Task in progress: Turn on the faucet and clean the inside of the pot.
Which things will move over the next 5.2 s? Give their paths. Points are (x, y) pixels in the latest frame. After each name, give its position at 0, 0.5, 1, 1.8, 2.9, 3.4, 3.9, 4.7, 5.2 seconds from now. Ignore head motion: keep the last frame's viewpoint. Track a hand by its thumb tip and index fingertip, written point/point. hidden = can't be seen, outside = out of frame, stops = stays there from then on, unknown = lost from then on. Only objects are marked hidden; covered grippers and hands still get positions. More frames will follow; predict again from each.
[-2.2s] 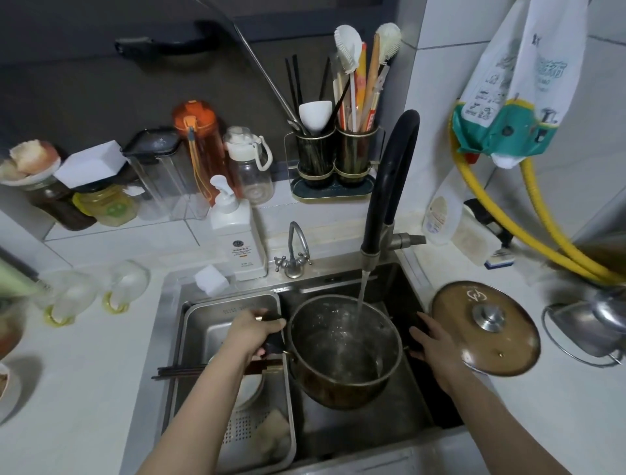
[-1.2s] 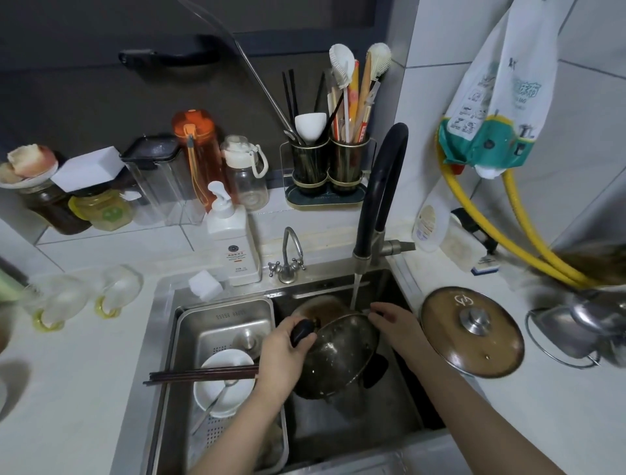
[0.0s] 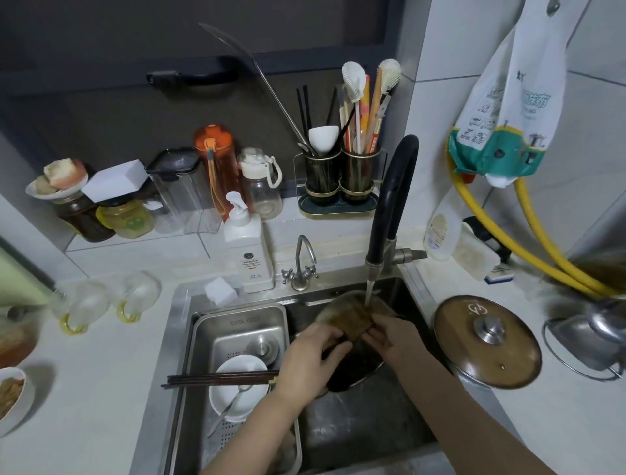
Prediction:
steel pot with black handles: (352, 340) (366, 353) (363, 340) (363, 349) (368, 337) (358, 331) (364, 343) (368, 342) (352, 332)
left hand: (348, 341)/(343, 331) (364, 327)/(363, 302) (355, 296)/(355, 295) (348, 296)/(355, 311) (379, 341)/(377, 329) (375, 354)/(375, 337) (357, 302)/(363, 300) (371, 338)/(361, 333) (388, 362)/(386, 354)
right hand: (370, 318)/(365, 314) (377, 314)/(366, 316) (359, 299)/(364, 319) (358, 308)/(362, 292) (368, 319)/(370, 307) (348, 290)/(353, 295) (365, 314)/(361, 306) (365, 321)/(373, 297) (377, 331)/(387, 305)

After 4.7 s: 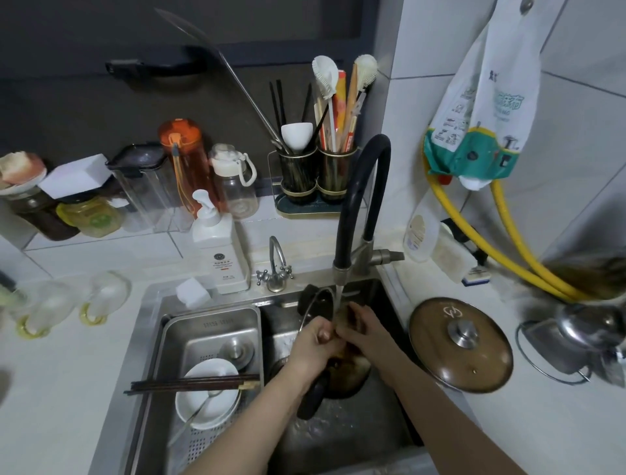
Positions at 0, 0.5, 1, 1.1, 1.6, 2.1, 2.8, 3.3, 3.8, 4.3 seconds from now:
steel pot with black handles: (337, 348) (322, 336) (330, 334) (328, 331) (330, 329) (348, 326) (344, 328) (321, 356) (312, 352) (314, 362)
left hand: (340, 343)/(329, 338) (355, 369)/(355, 360) (286, 315)/(296, 322) (296, 319)/(291, 305) (319, 306)/(303, 278) (360, 307)/(349, 287) (351, 309)/(340, 280) (334, 341)/(328, 303) (332, 365)/(337, 313) (321, 401)/(340, 342)
right hand: (334, 326)/(345, 301) (347, 336)/(360, 309) (363, 341)/(359, 326) (362, 333)/(357, 324) (361, 318)/(359, 303) (385, 273)/(392, 255) (377, 278)/(379, 262) (368, 312)/(356, 294) (354, 347)/(346, 310) (346, 380)/(346, 333)

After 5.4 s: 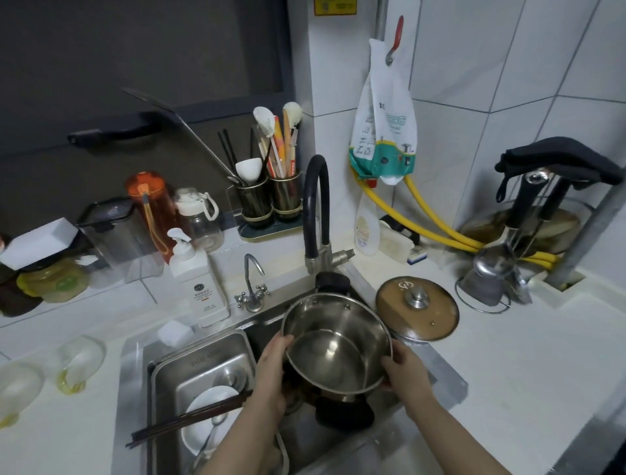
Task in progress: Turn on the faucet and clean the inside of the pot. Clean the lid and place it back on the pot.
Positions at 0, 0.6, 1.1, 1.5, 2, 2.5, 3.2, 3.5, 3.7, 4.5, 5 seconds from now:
steel pot with black handles: (336, 348) (506, 348) (542, 360) (543, 358) (518, 338) stops
brown glass pot lid with metal knob: (417, 308) (417, 308) (417, 308) (417, 308) (417, 308) (417, 308) (416, 306) (388, 305) (356, 306) (328, 310) (332, 307)
left hand: (299, 340)/(302, 339) (452, 315)/(462, 318) (492, 320)/(499, 319) (491, 318)/(499, 314) (468, 317)/(467, 318) (373, 321)/(376, 319) (379, 314)/(376, 311) (355, 308)/(361, 312) (333, 302)/(333, 306) (299, 294)/(302, 301) (299, 291)/(306, 293)
right hand: (381, 363)/(375, 346) (561, 382)/(569, 365) (587, 402)/(601, 389) (583, 397)/(599, 385) (544, 368)/(564, 348) (423, 320)/(420, 298) (414, 295)/(409, 285) (382, 289)/(379, 276) (356, 293)/(357, 285) (348, 253)/(351, 250) (355, 253)/(352, 253)

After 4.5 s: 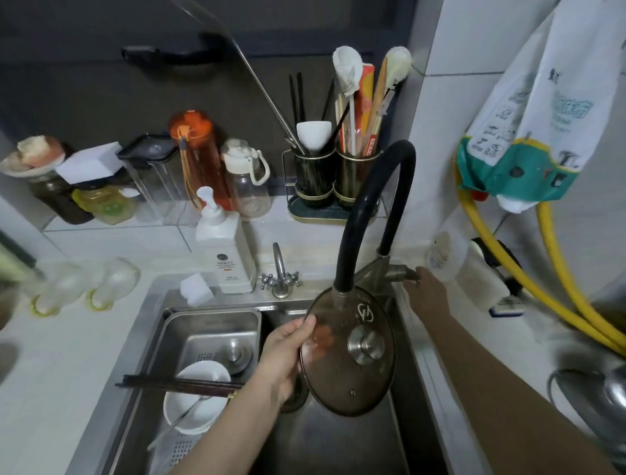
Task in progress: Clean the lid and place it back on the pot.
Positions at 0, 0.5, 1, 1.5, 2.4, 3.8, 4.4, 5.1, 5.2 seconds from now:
brown glass pot lid with metal knob: (347, 350) (355, 348) (349, 352) (339, 359) (351, 359) (338, 354) (306, 374) (323, 359) (330, 357)
left hand: (316, 321)/(321, 323) (319, 312)/(328, 316) (319, 318)/(327, 321) (333, 378)/(335, 378) (302, 379)/(305, 356) (297, 342)/(289, 330) (311, 360)/(315, 364) (268, 329)/(288, 335) (282, 331)/(291, 335)
right hand: (406, 279)/(413, 275) (418, 279)/(413, 275) (395, 297)/(403, 292) (356, 332)/(348, 340) (384, 401)/(389, 362) (373, 377)/(376, 357) (335, 342)/(340, 328) (358, 340)/(375, 318) (367, 336)/(383, 316)

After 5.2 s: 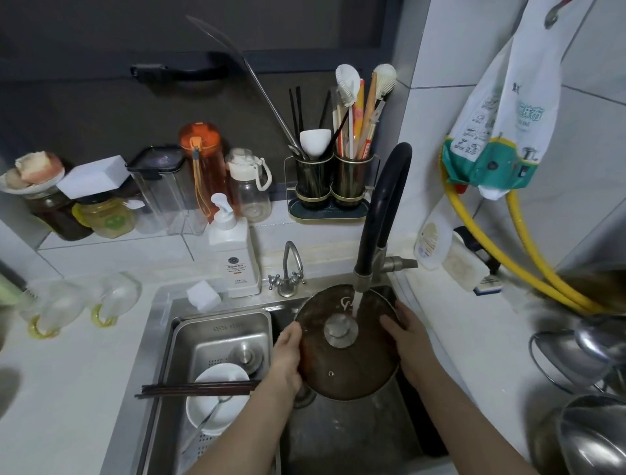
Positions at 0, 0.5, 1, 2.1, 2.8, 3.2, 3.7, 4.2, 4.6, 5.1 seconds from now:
brown glass pot lid with metal knob: (346, 342) (362, 333) (348, 346) (354, 340) (355, 366) (350, 371) (464, 389) outside outside outside
left hand: (301, 322)/(307, 326) (346, 319)/(322, 297) (343, 319)/(347, 312) (347, 317)/(340, 319) (317, 340)/(323, 340) (307, 358)/(318, 342) (413, 356)/(428, 338) (587, 425)/(595, 415) outside/(623, 427) (600, 433)/(602, 422)
right hand: (381, 317)/(391, 299) (406, 327)/(405, 309) (358, 311)/(350, 308) (389, 291)/(389, 272) (364, 347)/(368, 330) (359, 359)/(366, 335) (473, 386)/(494, 357) outside outside outside

